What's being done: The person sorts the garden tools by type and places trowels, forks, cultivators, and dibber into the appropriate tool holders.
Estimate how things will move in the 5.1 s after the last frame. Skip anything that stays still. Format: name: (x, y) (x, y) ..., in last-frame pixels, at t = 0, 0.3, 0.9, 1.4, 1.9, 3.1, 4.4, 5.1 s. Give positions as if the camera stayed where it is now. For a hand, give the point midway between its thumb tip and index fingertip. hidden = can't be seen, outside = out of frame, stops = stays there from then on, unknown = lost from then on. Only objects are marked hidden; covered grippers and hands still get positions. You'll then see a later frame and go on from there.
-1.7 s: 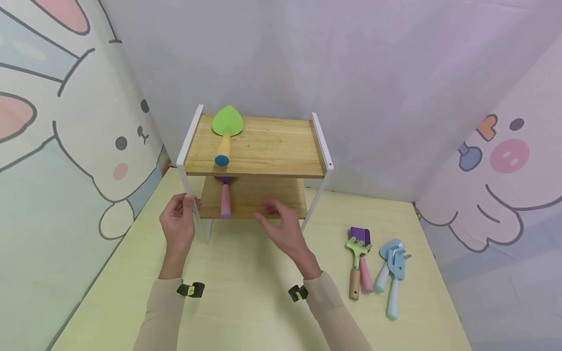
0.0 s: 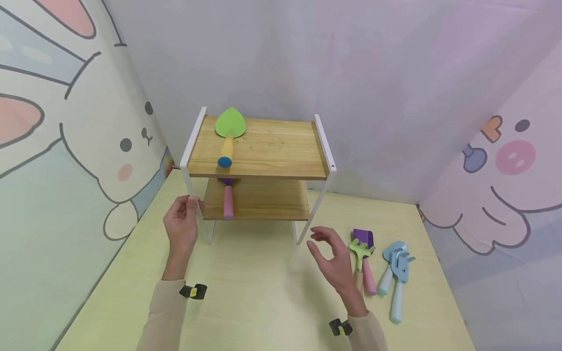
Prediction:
green hand rake with wooden handle: (359, 268) (359, 268) (359, 268) (359, 268) (359, 268) (353, 269) (355, 267) (349, 263)
right hand: (312, 239) (320, 245) (337, 255) (351, 263) (359, 273) (359, 281) (353, 281) (348, 279)

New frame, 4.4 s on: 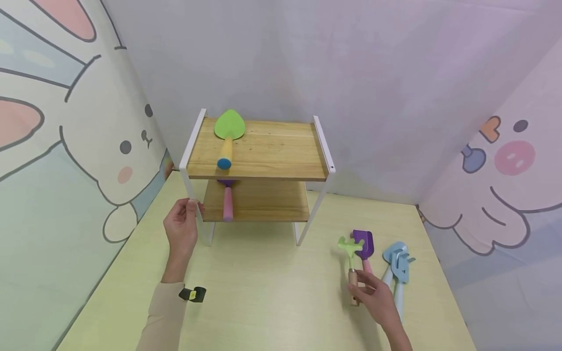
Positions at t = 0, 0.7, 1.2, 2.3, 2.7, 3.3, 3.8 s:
green hand rake with wooden handle: (351, 268) (345, 265) (339, 263) (315, 251) (305, 245) (291, 231) (285, 222)
right hand: (353, 282) (348, 280) (342, 278) (319, 268) (307, 261) (293, 249) (285, 238)

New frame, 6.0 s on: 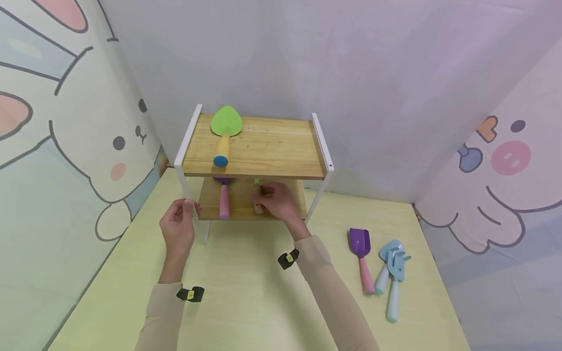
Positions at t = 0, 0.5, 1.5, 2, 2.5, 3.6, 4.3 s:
right hand: (254, 193) (250, 193) (252, 192) (259, 195) (267, 202) (288, 218) (307, 230)

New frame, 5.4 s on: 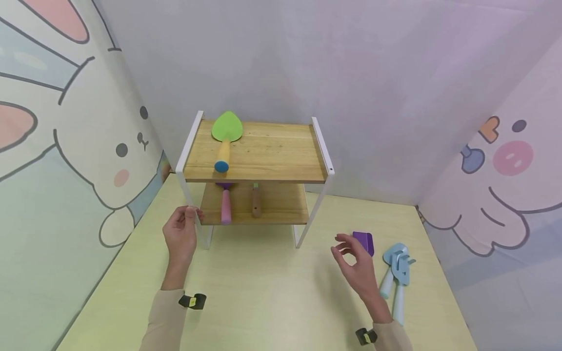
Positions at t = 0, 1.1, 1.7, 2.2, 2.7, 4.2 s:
right hand: (337, 247) (360, 260) (368, 269) (370, 274) (368, 273) (369, 268)

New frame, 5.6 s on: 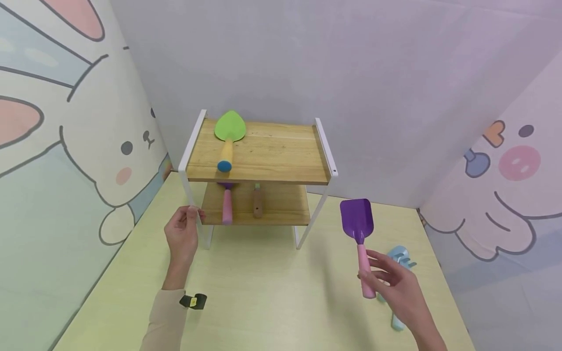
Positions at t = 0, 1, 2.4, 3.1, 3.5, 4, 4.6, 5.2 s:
purple square shovel with pink handle: (361, 246) (342, 239) (308, 199) (293, 180) (285, 164) (280, 157) (274, 149) (268, 142)
right hand: (366, 267) (350, 264) (316, 223) (297, 198) (288, 179) (281, 167) (272, 156) (266, 148)

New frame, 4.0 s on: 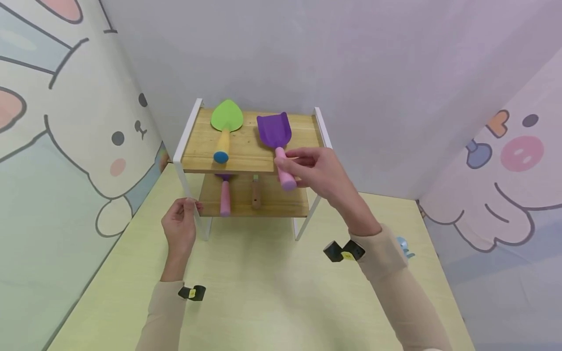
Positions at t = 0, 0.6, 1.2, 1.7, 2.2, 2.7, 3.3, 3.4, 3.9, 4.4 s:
purple square shovel with pink handle: (279, 149) (273, 140) (267, 133) stops
right hand: (280, 160) (271, 147) (264, 139) (265, 140) (277, 147) (288, 165) (296, 189) (298, 193) (312, 208) (326, 222)

